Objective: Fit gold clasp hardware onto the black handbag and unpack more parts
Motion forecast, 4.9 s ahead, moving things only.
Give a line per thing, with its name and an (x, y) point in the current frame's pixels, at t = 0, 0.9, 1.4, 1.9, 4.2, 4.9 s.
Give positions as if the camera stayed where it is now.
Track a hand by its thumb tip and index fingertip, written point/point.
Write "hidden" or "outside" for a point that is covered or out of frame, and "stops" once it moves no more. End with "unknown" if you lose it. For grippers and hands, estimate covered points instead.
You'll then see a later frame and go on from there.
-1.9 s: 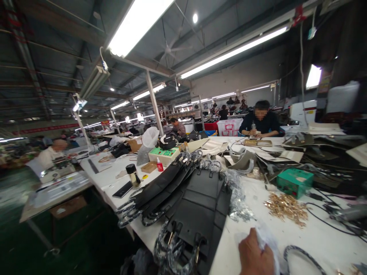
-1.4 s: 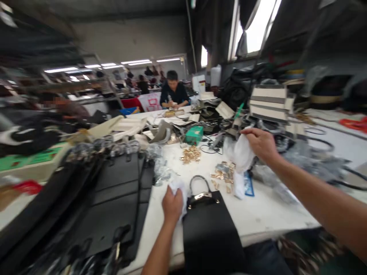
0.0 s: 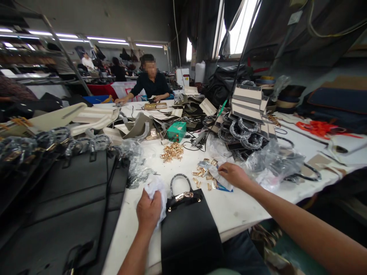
crumpled white cloth: (157, 191) (155, 191) (164, 179) (172, 169) (185, 159) (208, 164)
thin white cloth: (218, 175) (224, 167) (222, 162) (216, 156) (211, 165) (228, 175)
right hand: (221, 171)/(218, 171) (214, 179)/(215, 179) (219, 151)/(224, 156) (215, 143)/(219, 148) (227, 159)/(224, 155) (217, 159)/(214, 158)

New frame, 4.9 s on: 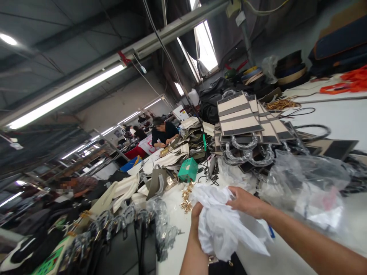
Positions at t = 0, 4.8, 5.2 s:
crumpled white cloth: (213, 220) outside outside
right hand: (225, 205)/(224, 201) outside outside

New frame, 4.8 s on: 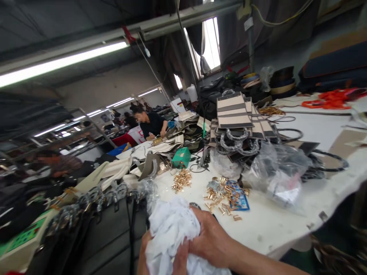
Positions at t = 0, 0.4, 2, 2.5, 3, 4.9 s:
crumpled white cloth: (171, 233) (196, 230) (197, 222) outside outside hidden
right hand: (180, 249)/(178, 222) (184, 231)/(186, 226) unknown

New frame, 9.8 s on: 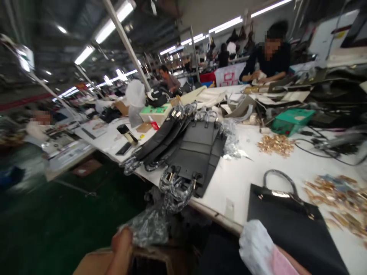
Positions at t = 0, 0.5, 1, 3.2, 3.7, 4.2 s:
folded white fabric bundle: (261, 249) (273, 236) (287, 220) (285, 206) (295, 201) (283, 196)

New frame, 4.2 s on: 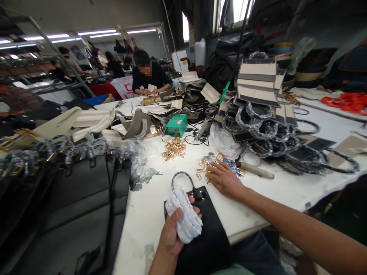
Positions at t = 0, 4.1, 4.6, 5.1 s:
folded white fabric bundle: (184, 215) (189, 201) (191, 201) (193, 201)
sheer white cloth piece: (223, 141) (233, 135) (228, 142) (230, 136)
left hand: (182, 209)/(188, 200) (188, 195)/(191, 186) (190, 194)/(191, 185) (191, 193)/(192, 184)
right hand: (212, 180)/(206, 177) (231, 123)/(234, 125) (228, 130)/(231, 133) (235, 119)/(236, 123)

